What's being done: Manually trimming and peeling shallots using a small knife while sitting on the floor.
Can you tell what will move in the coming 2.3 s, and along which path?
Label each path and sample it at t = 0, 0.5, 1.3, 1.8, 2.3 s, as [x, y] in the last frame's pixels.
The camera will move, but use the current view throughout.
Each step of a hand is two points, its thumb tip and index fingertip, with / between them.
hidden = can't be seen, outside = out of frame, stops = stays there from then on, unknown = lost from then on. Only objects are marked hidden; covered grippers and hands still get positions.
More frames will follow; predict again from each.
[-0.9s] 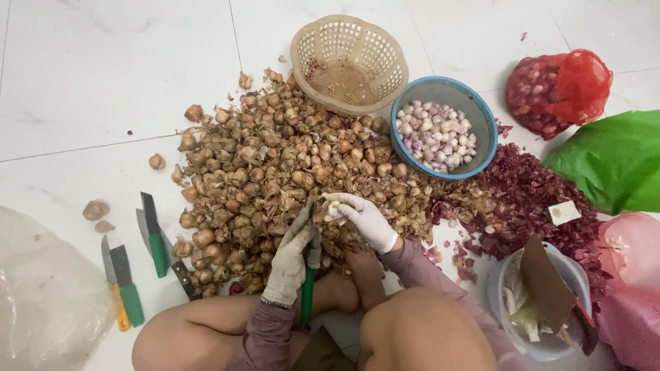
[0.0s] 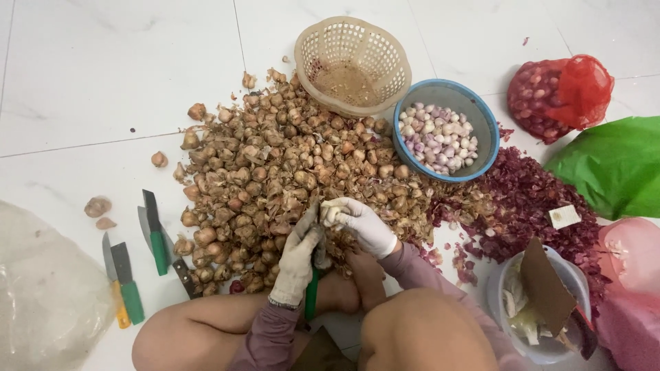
brown unpeeled shallot: hidden hidden [343, 169] [322, 203] [318, 208]
left hand: [316, 230]/[312, 205] [298, 221]/[291, 201] [299, 222]/[296, 207] [310, 228]/[305, 198] [316, 229]/[311, 198]
right hand: [331, 214]/[325, 200] [340, 202]/[328, 190] [338, 179]/[340, 162] [326, 199]/[319, 189] [319, 214]/[323, 198]

